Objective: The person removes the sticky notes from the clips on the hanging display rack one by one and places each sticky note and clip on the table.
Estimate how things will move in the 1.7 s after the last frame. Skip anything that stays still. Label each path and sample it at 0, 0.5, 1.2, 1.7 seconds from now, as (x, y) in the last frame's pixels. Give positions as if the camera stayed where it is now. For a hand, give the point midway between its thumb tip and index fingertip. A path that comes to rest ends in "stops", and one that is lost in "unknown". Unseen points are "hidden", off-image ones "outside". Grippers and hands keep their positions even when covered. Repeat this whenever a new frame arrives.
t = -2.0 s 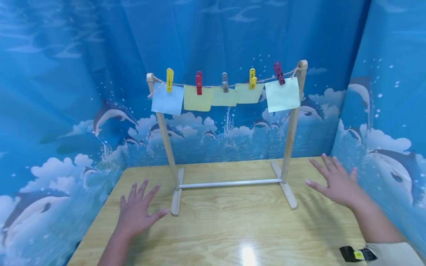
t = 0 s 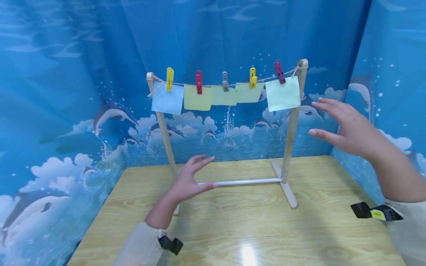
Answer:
left hand: (216, 171) (230, 162) (250, 148) (265, 138)
right hand: (311, 118) (314, 97) (305, 75) (291, 63)

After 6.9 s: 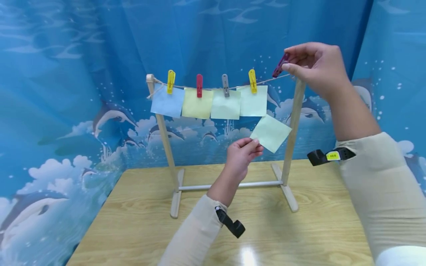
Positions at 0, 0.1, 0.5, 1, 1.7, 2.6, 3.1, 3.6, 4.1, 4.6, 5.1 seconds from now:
purple clothespin: (281, 65) (282, 68) (281, 79) (288, 93) (292, 116) (292, 134) (294, 142) (299, 151) (305, 161) (306, 169) (311, 170)
pale green sticky note: (271, 133) (270, 135) (264, 137) (257, 142) (238, 149) (217, 164) (207, 170) (196, 176) (178, 183) (166, 183) (159, 184)
left hand: (259, 140) (257, 142) (251, 141) (242, 144) (223, 150) (203, 163) (194, 168) (183, 174) (166, 182) (155, 185) (150, 188)
right hand: (285, 58) (287, 61) (286, 74) (293, 88) (298, 112) (298, 133) (301, 143) (306, 151) (312, 161) (312, 171) (316, 172)

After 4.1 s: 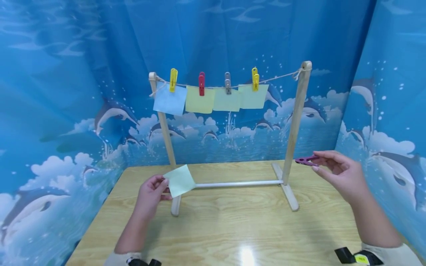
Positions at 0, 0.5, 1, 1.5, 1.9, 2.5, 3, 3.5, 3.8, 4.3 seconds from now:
purple clothespin: (306, 160) (307, 168) (312, 169) (311, 168) (310, 167) (309, 177) (305, 182) (304, 185) stops
pale green sticky note: (180, 181) (167, 177) (162, 177) (154, 180) (151, 181) (156, 188) (161, 188) (164, 188) stops
left hand: (167, 180) (157, 183) (151, 186) (145, 184) (144, 184) (147, 191) (149, 194) stops
right hand: (314, 161) (313, 170) (317, 171) (317, 170) (315, 169) (313, 178) (311, 184) (309, 187) (309, 188) (311, 184)

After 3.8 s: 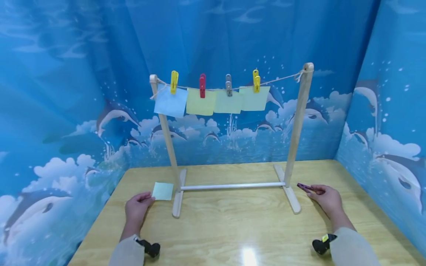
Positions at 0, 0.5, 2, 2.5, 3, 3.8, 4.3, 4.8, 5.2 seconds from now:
left hand: (151, 196) (150, 196) (185, 166) (198, 159) (212, 154) (230, 146) (241, 133) (248, 122) (250, 114)
right hand: (311, 190) (313, 186) (306, 133) (296, 120) (288, 113) (280, 91) (271, 75) (260, 69) (256, 72)

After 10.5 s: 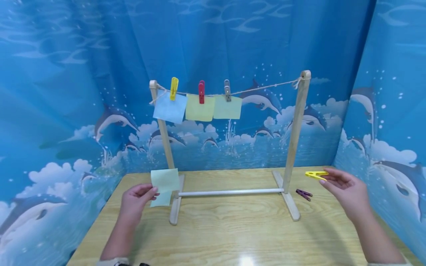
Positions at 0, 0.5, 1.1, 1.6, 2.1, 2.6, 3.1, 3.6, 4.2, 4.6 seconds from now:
yellow clothespin: (317, 175) (325, 181) (329, 191) (323, 199) (316, 203) (309, 207) stops
pale green sticky note: (165, 180) (158, 190) (157, 204) (157, 212) (158, 216) stops
left hand: (156, 186) (148, 196) (144, 209) (145, 217) (147, 220) (147, 221) (145, 218) (149, 210) (161, 201) (169, 195)
right hand: (321, 175) (330, 182) (332, 194) (325, 203) (321, 207) (313, 210) (313, 209) (317, 201) (313, 189) (308, 182)

